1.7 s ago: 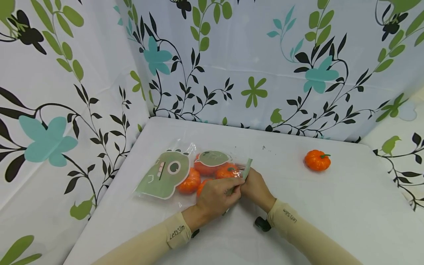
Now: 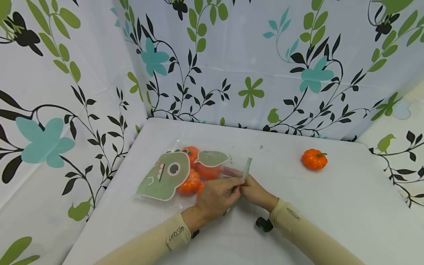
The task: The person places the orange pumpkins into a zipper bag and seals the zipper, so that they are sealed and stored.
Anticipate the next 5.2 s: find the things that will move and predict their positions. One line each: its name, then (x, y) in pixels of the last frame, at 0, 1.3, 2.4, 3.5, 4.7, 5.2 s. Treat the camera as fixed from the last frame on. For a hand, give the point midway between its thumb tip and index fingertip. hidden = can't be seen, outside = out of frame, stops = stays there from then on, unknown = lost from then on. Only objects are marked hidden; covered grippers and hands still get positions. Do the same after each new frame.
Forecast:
small orange pumpkin: (314, 160) (314, 160) (314, 160) (314, 158) (311, 158) (300, 158)
right hand: (224, 176) (270, 176) (318, 158) (315, 160) (312, 158) (301, 160)

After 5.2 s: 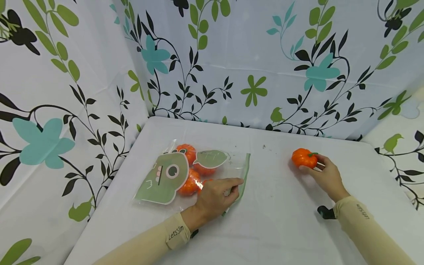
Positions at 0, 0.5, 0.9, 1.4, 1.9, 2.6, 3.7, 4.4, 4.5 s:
small orange pumpkin: (304, 159) (285, 162) (267, 170) (247, 181) (233, 181) (224, 176) (223, 165) stops
left hand: (236, 185) (237, 185) (237, 185) (238, 184) (237, 184) (237, 186) (239, 180) (244, 172) (246, 178)
right hand: (305, 160) (285, 163) (267, 170) (248, 181) (233, 184) (224, 173) (232, 182) (241, 171) (247, 173)

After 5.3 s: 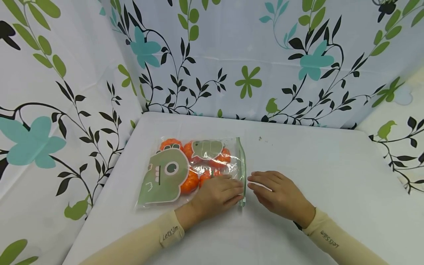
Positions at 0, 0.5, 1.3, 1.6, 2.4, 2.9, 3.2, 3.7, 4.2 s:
left hand: (240, 193) (241, 205) (241, 206) (238, 201) (238, 196) (236, 199) stops
right hand: (248, 188) (246, 198) (243, 201) (240, 197) (237, 191) (236, 187) (235, 185) (232, 178) (232, 165)

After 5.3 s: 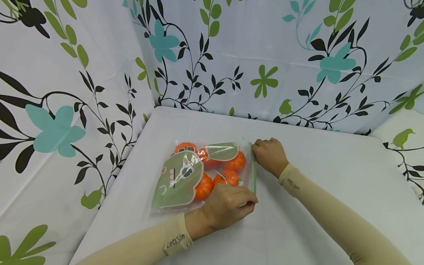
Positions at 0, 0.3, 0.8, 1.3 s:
clear zipper bag with green dinosaur print: (205, 174) (209, 169) (212, 165) (214, 166)
small orange pumpkin: (209, 157) (215, 154) (219, 151) (220, 152)
small orange pumpkin: (235, 160) (239, 160) (243, 160) (243, 160)
left hand: (250, 200) (249, 198) (253, 203) (263, 212)
right hand: (252, 149) (259, 148) stops

